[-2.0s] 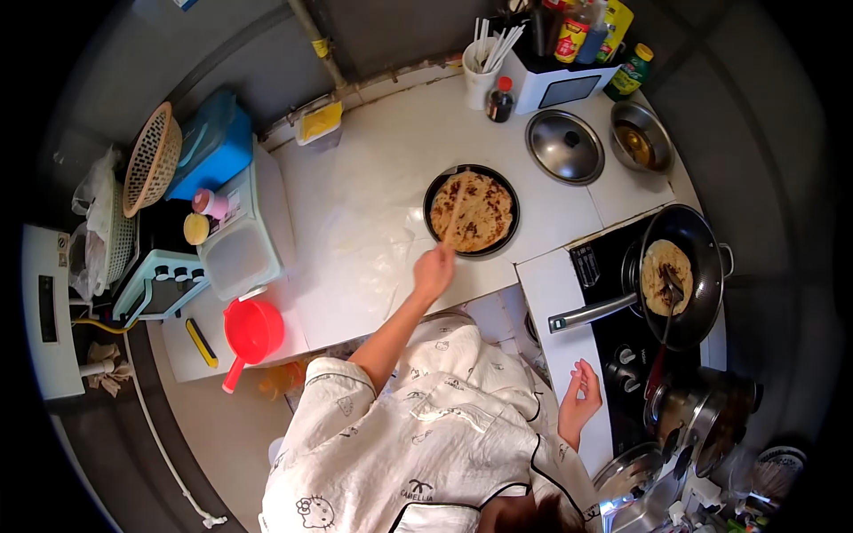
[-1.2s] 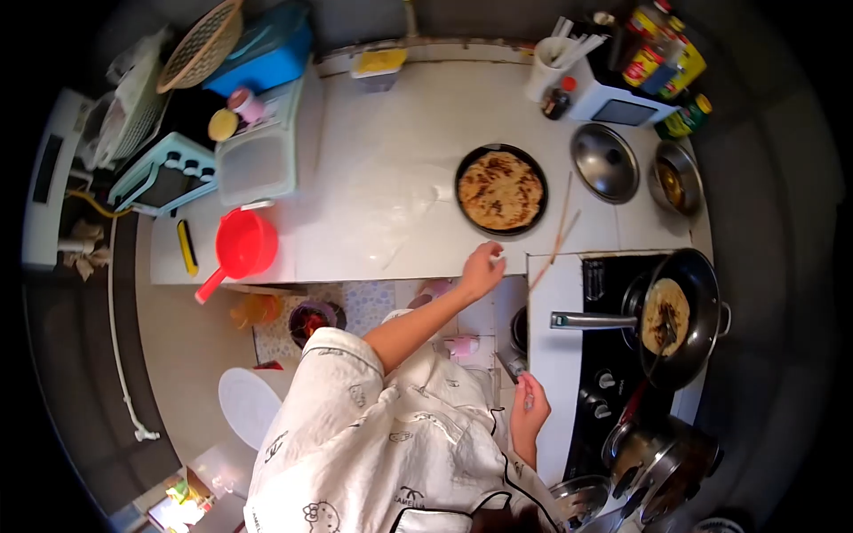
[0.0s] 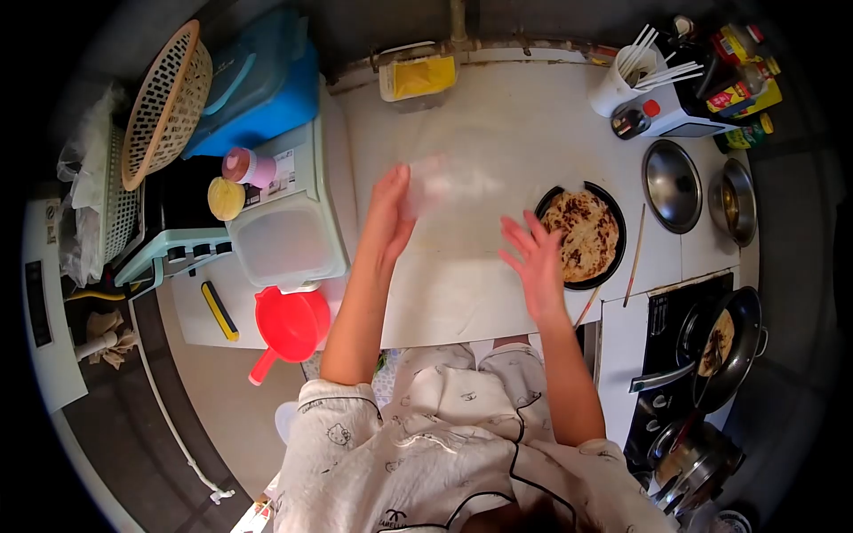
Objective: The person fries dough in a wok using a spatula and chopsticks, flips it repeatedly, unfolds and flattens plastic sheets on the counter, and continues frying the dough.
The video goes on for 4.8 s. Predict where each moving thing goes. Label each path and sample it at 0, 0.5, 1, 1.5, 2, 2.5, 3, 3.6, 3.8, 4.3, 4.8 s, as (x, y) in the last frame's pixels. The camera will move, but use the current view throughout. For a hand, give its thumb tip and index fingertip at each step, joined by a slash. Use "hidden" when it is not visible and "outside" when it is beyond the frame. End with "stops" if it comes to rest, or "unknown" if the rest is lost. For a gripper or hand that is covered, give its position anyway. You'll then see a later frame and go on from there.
translucent plastic sheet: (467, 207) (432, 224) (433, 264) (414, 279) (432, 257) (429, 256) (428, 254) (438, 264) (438, 264) hidden hidden
translucent plastic sheet: hidden hidden hidden hidden hidden hidden hidden (472, 208) (476, 201) (504, 162) (517, 155)
left hand: (414, 165)/(418, 178) (387, 275)/(366, 278) (396, 248)/(389, 216) (372, 212)/(389, 200) (373, 276)/(387, 252) (376, 268)/(374, 250) (380, 264)/(375, 254) (379, 288)/(365, 273) (421, 248)/(412, 233) (445, 144)/(439, 136) (429, 131)/(431, 130)
right hand: (554, 233)/(526, 218) (530, 231)/(542, 195) (542, 264)/(536, 213) (565, 232)/(563, 208) (463, 314)/(469, 290) (477, 299)/(477, 283) (469, 305)/(477, 280) (508, 244)/(509, 225) (520, 217)/(521, 206) (574, 125)/(565, 129) (625, 107)/(609, 110)

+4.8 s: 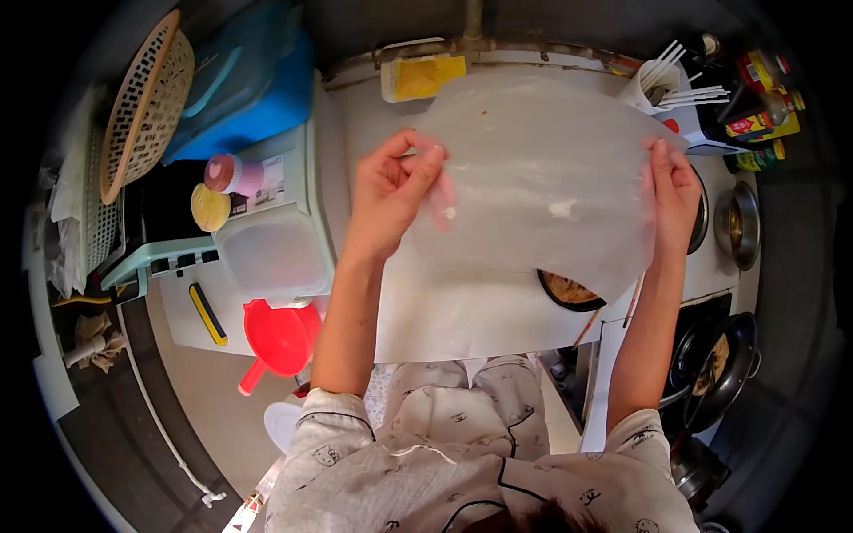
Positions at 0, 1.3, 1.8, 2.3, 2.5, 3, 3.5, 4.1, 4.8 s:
translucent plastic sheet: (540, 187) (479, 297) (425, 320) (394, 298) (403, 297) (406, 301) (420, 306) (399, 318) (407, 316)
translucent plastic sheet: hidden hidden hidden (453, 183) (453, 183) (479, 184) (536, 160) (552, 211) (428, 276)
left hand: (441, 154)/(444, 151) (389, 298)/(367, 269) (351, 316)/(370, 284) (339, 321)/(363, 291) (347, 314)/(374, 287) (342, 315)/(371, 289) (349, 312)/(381, 285) (297, 333)/(342, 286) (386, 344)/(378, 289)
right hand: (661, 140)/(641, 140) (579, 349)/(588, 356) (503, 276)/(490, 256) (501, 197)/(502, 195) (497, 197)/(499, 192) (533, 197)/(533, 190) (612, 120)/(588, 116) (669, 156)/(637, 135) (530, 327)/(537, 316)

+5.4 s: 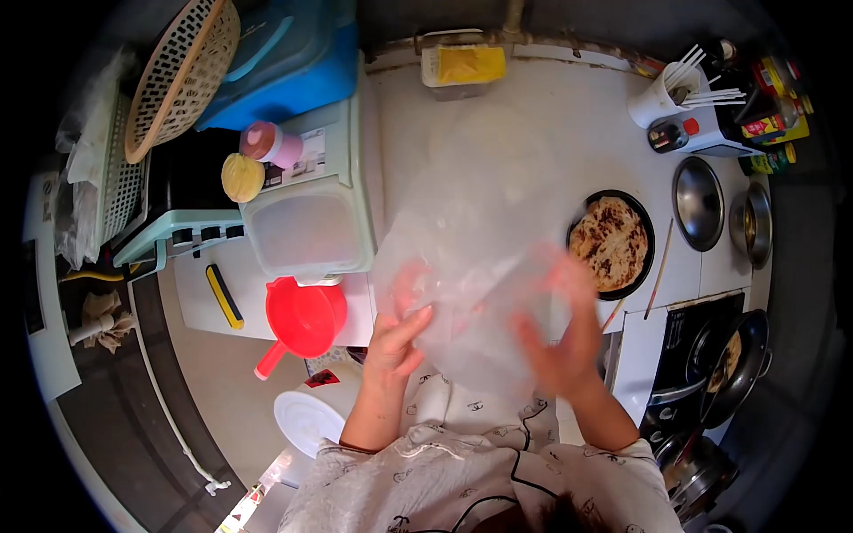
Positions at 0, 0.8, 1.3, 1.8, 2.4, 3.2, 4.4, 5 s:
translucent plastic sheet: (467, 286) (503, 269) (531, 254) (599, 144) stops
translucent plastic sheet: (480, 253) (507, 260) (535, 245) (598, 140) stops
translucent plastic sheet: hidden hidden hidden (517, 121) (517, 121) (473, 173) (442, 225) (530, 237)
translucent plastic sheet: hidden hidden hidden hidden hidden (515, 165) (602, 220) (540, 234)
left hand: (425, 308)/(422, 259) (460, 310)/(443, 249) (452, 206)/(467, 208) (563, 159)/(562, 170) (453, 173)/(434, 159) (447, 181)/(437, 189) (341, 202)/(375, 174) (484, 246)/(499, 211)
right hand: (502, 327)/(527, 270) (564, 223)/(568, 232) (587, 235)/(581, 223) (637, 152)/(633, 155) (611, 167)/(617, 150) (550, 175)/(541, 167) (673, 229)/(656, 214) (517, 292)/(541, 236)

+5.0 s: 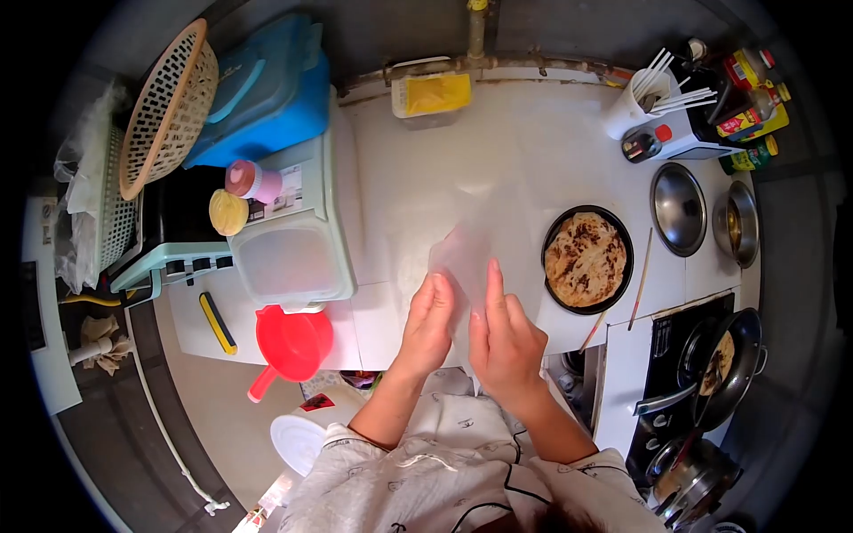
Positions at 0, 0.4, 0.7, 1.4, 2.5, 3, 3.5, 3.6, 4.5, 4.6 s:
translucent plastic sheet: (462, 251) (462, 251) (462, 251) (462, 251) (462, 251) (462, 251) (440, 303) (440, 304) (464, 294) (464, 294)
translucent plastic sheet: (469, 266) (469, 275) (472, 289) (461, 281) (439, 181) (431, 185) (431, 185) (431, 185) hidden hidden
translucent plastic sheet: (490, 260) (481, 271) (480, 286) (466, 281) (442, 181) (434, 185) (434, 185) (434, 185) hidden hidden
left hand: (438, 274)/(457, 239) (438, 274)/(459, 235) (434, 290)/(453, 266) (358, 246)/(373, 278) (396, 191)/(391, 205) (392, 250)/(372, 243) (402, 325)/(394, 332) (397, 324)/(389, 330) (471, 235)/(472, 219) (475, 239)/(477, 221)
right hand: (477, 315)/(494, 262) (471, 323)/(460, 285) (464, 339)/(468, 309) (547, 236)/(547, 228) (485, 185)/(491, 177) (502, 259)/(519, 246) (494, 306)/(503, 302) (495, 307)/(504, 301) (550, 395)/(553, 383) (563, 412)/(571, 398)

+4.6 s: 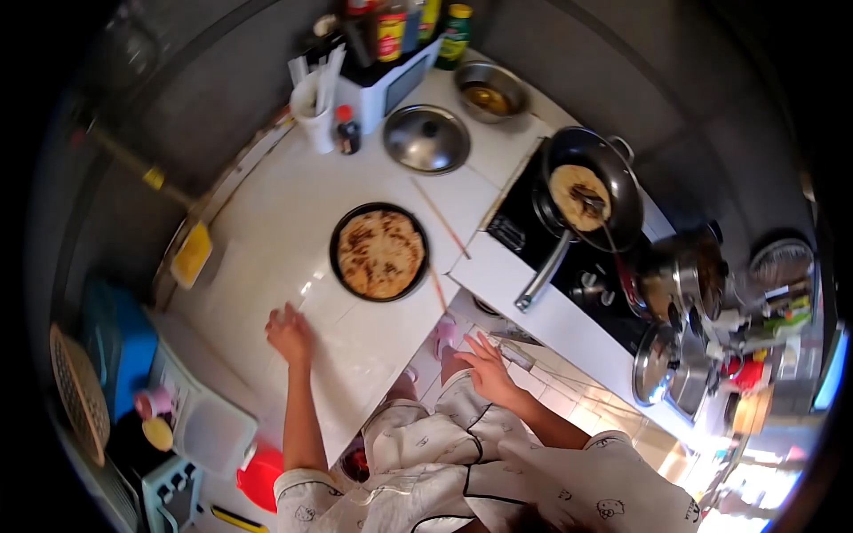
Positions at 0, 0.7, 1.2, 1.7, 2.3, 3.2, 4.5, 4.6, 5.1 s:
metal spatula with red handle: (614, 249) (621, 235) (621, 240) (654, 256) (621, 253) (621, 228) (630, 206) (631, 207) (622, 232)
pale round flatbread dough: (580, 197) (580, 197) (590, 193) (596, 190) (595, 180) (589, 185) stops
left hand: (295, 318)/(285, 306) (512, 283)/(512, 283) (474, 284)/(475, 288) (475, 262)/(477, 267) (448, 272)/(451, 277) (454, 284)/(457, 290) (453, 277)/(455, 285) (451, 280)/(453, 287) (457, 275)/(458, 281)
right hand: (470, 366)/(461, 352) (631, 277)/(634, 255) (637, 278)/(635, 258) (669, 268)/(658, 264) (634, 274)/(629, 280) (635, 274)/(643, 256) (642, 236)/(638, 230) (643, 247)/(645, 229) (643, 266)/(643, 245)

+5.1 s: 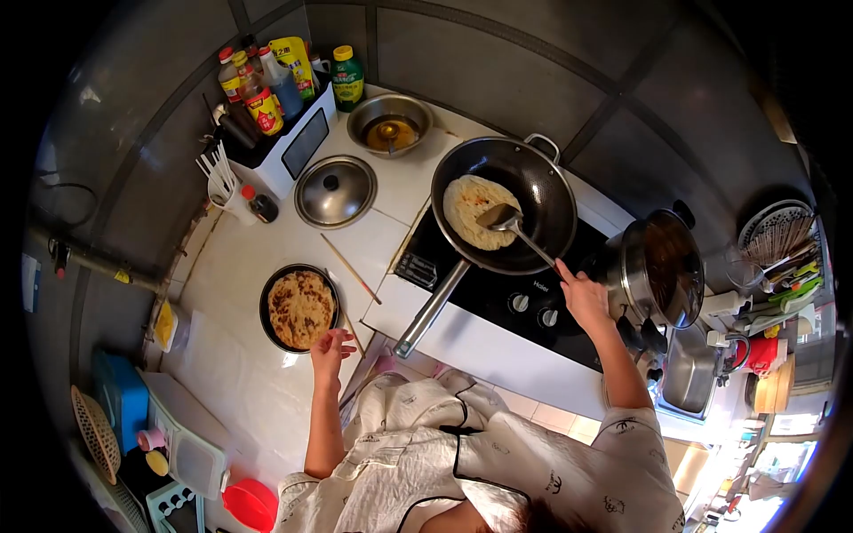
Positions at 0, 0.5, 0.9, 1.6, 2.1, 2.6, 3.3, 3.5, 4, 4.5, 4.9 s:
metal spatula with red handle: (536, 248) (541, 268) (543, 238) (553, 259) (567, 267) (558, 259) (540, 247) (531, 244) (521, 248) (516, 250) (520, 257)
left hand: (339, 329)/(346, 333) (345, 325)/(353, 330) (343, 326)/(350, 330) (335, 327)/(342, 332) (340, 321)/(347, 326) (337, 323)/(344, 327) (339, 326)/(346, 330) (339, 324)/(343, 324) (343, 329)/(342, 326) (321, 346)/(323, 349) (315, 337)/(322, 344)
right hand: (565, 284)/(561, 259) (571, 310)/(568, 289) (568, 281)/(567, 259) (583, 296)/(581, 277) (600, 302)/(595, 286) (589, 294)/(586, 275) (564, 284)/(563, 264) (553, 283)/(554, 263) (540, 287)/(543, 267) (536, 295)/(544, 268) (545, 301)/(557, 275)

